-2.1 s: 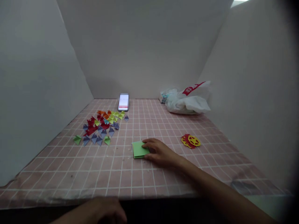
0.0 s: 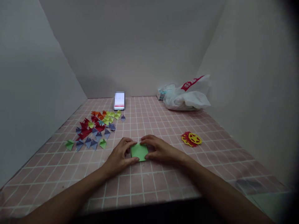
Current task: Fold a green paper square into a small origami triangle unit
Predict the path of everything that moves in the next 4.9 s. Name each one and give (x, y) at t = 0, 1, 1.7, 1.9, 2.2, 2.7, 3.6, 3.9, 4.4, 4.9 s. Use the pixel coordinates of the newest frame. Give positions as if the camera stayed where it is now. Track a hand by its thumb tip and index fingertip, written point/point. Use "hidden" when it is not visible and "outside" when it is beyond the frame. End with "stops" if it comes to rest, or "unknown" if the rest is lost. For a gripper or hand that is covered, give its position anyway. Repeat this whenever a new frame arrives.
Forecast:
left hand: (138, 158)/(139, 145) (138, 160)/(139, 145) (137, 159)/(139, 146) (137, 159)/(139, 146) (138, 160)/(140, 147) (138, 162)/(141, 151) (131, 148)/(134, 151) (134, 149)/(134, 150) (132, 149)/(132, 147) (129, 149)/(131, 148)
right hand: (146, 157)/(139, 145) (145, 159)/(139, 144) (147, 156)/(138, 145) (146, 153)/(140, 148) (146, 151)/(140, 148) (150, 157)/(141, 145) (144, 150)/(142, 148) (143, 147)/(147, 149) (143, 149)/(140, 147) (147, 151)/(141, 149)

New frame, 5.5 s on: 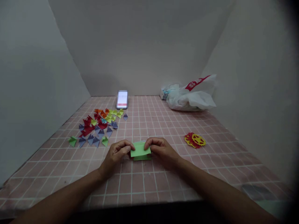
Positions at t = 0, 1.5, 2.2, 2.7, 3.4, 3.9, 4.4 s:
left hand: (131, 147)/(133, 150) (134, 148)/(136, 145) (136, 150)/(133, 155) (137, 151)/(133, 155) (138, 152)/(133, 157) stops
right hand: (150, 151)/(146, 150) (146, 146)/(147, 151) (143, 151)/(145, 153) (143, 151)/(146, 154) (142, 152)/(145, 156) stops

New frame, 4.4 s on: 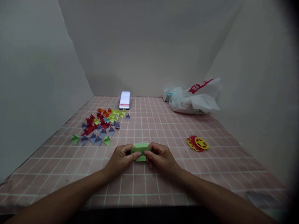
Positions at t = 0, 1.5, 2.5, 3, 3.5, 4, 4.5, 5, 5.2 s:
green origami paper sheet: (141, 151) (141, 153) (142, 155) (141, 154) (141, 154) (142, 152) (142, 154) stops
right hand: (144, 153)/(149, 158) (144, 153)/(146, 158) (143, 154)/(146, 159) (143, 153)/(148, 160) (144, 151)/(148, 156) (142, 156)/(142, 158) (144, 154)/(145, 157) (144, 153)/(146, 161) (142, 156)/(145, 163)

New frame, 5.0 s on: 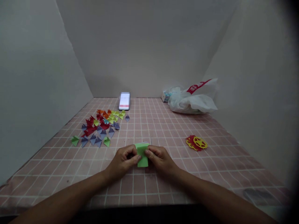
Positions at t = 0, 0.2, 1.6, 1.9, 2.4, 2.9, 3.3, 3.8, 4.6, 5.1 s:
left hand: (140, 155)/(135, 161) (140, 154)/(135, 160) (139, 150)/(135, 158) (140, 152)/(134, 159) (140, 153)/(138, 152) stops
right hand: (143, 153)/(146, 161) (142, 156)/(144, 162) (145, 150)/(148, 156) (145, 149)/(149, 154) (144, 154)/(144, 150) (146, 153)/(144, 151) (147, 156)/(143, 154) (146, 156)/(141, 155) (145, 149)/(143, 151) (146, 153)/(143, 152)

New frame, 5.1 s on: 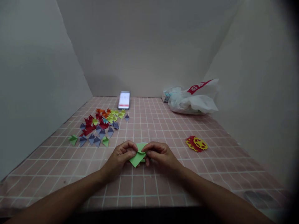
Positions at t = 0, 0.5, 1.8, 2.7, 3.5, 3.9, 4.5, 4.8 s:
green origami paper sheet: (138, 157) (137, 158) (137, 160) (134, 156) (139, 161) (141, 156) (142, 152) (142, 153)
left hand: (138, 152)/(136, 151) (136, 152)/(136, 152) (141, 151)/(138, 156) (138, 148)/(134, 153) (140, 155)/(137, 162) (137, 148)/(140, 148) (138, 155)/(136, 158) (139, 156)/(138, 159)
right hand: (145, 154)/(143, 152) (148, 156)/(142, 155) (147, 156)/(142, 157) (150, 150)/(147, 152) (142, 157)/(143, 163) (145, 151)/(149, 159) (142, 158)/(142, 155) (143, 156)/(144, 159)

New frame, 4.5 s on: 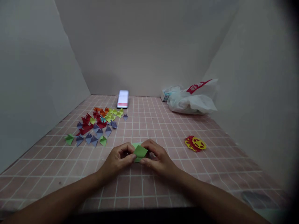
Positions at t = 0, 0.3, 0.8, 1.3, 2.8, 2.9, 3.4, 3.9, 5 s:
green origami paper sheet: (140, 152) (140, 153) (139, 159) (137, 159) (137, 159) (137, 158) (137, 157) stops
right hand: (140, 159)/(140, 155) (141, 156)/(142, 159) (142, 157)/(141, 154) (142, 157)/(139, 157) (143, 157)/(141, 160) (143, 156)/(140, 155) (142, 154)/(142, 153) (143, 151)/(140, 151) (142, 151)/(144, 155)

